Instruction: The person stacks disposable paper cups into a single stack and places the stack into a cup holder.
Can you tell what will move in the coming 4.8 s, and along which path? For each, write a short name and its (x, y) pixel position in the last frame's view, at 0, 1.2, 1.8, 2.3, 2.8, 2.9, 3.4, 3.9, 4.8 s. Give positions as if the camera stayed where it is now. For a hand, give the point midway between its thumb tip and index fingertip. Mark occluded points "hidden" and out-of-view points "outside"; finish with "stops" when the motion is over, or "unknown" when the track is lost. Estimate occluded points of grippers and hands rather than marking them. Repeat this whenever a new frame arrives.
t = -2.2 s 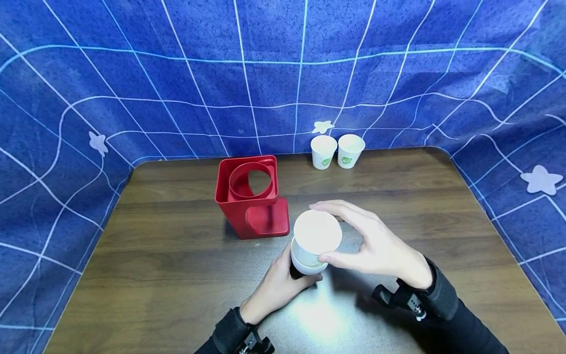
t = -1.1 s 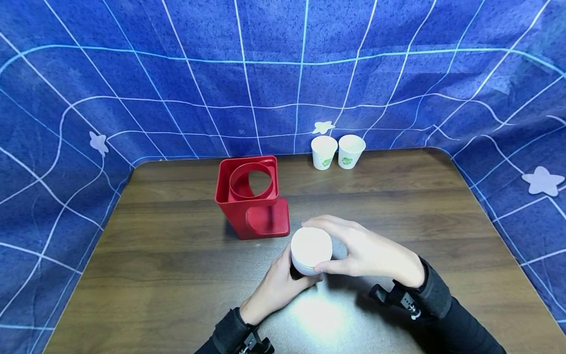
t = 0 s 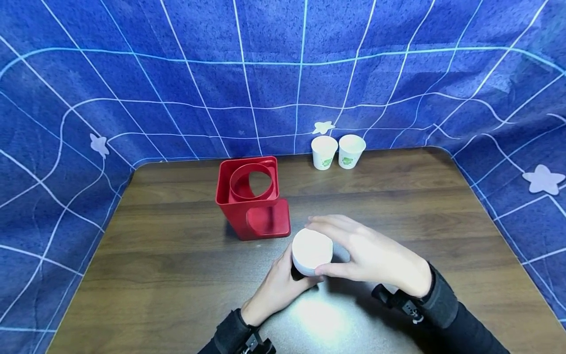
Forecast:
white paper cup with green logo: (350, 151) (350, 151) (350, 151) (348, 152) (351, 156) (351, 160) (352, 173) (336, 184) (317, 229)
right hand: (306, 249) (348, 153) (341, 149) (345, 144) (349, 148) (349, 153) (349, 167) (336, 181) (316, 228)

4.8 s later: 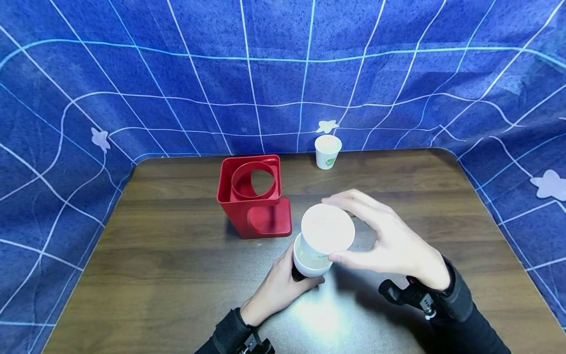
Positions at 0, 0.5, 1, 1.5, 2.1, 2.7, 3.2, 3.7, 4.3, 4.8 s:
white paper cup with green logo: (325, 235) (316, 246) (316, 248) (315, 251) (314, 250) hidden hidden hidden hidden hidden
right hand: (320, 230) (309, 246) (308, 249) (308, 250) (307, 248) (305, 243) (318, 192) (315, 161) (314, 151) (320, 143)

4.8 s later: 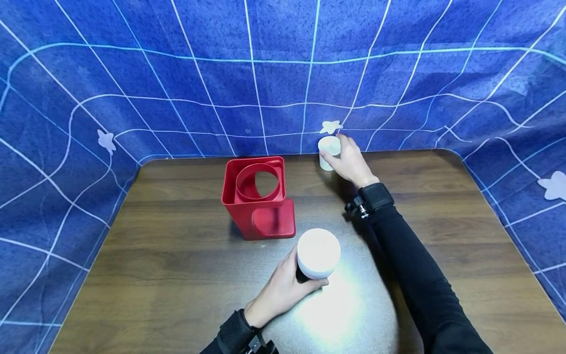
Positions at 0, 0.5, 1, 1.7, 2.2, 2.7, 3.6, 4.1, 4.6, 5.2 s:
white paper cup with green logo: (329, 153) (330, 159) (336, 176) (347, 191) (354, 204) (331, 238) (322, 249) (321, 252) hidden hidden
right hand: (323, 144) (325, 151) (330, 169) (341, 184) (341, 198) (320, 233) (311, 250) (311, 251) (304, 255) (304, 255)

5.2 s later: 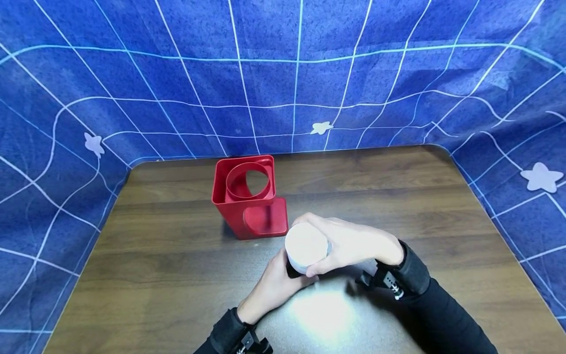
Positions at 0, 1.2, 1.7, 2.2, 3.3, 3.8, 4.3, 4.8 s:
stack of white paper cups: (307, 248) (333, 203) (333, 202) (333, 202) (334, 202) (334, 202) (336, 199) (332, 178)
left hand: (304, 258) (307, 258) (302, 254) (252, 219) (209, 181) stops
right hand: (294, 252) (323, 195) (326, 192) (328, 191) (329, 193) (329, 192) (330, 187) (326, 164)

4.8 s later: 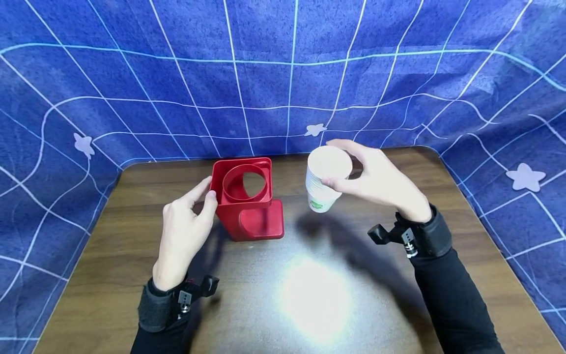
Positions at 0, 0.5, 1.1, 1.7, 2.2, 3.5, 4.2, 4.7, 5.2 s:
stack of white paper cups: (326, 178) (302, 145) (249, 147) (243, 169) (242, 173) (251, 192) stops
left hand: (204, 184) (207, 183) (207, 183) (207, 183) (207, 183) (209, 184) (209, 186) (215, 196) (215, 206)
right hand: (321, 165) (296, 128) (239, 129) (231, 161) (231, 166) (270, 182) (284, 230) (274, 232) (274, 235)

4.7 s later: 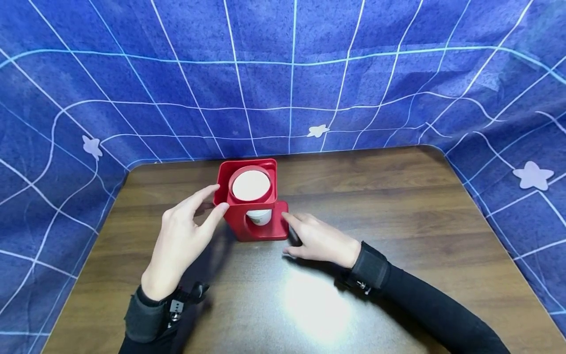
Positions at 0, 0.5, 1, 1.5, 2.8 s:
stack of white paper cups: (253, 192) (253, 192) (257, 185) (260, 173) (262, 150)
red plastic cup holder: (250, 202) (251, 201) (254, 193) (257, 182) (259, 158)
left hand: (217, 196) (218, 205) (223, 195) (228, 182) (236, 155)
right hand: (277, 232) (276, 235) (278, 226) (279, 214) (280, 191)

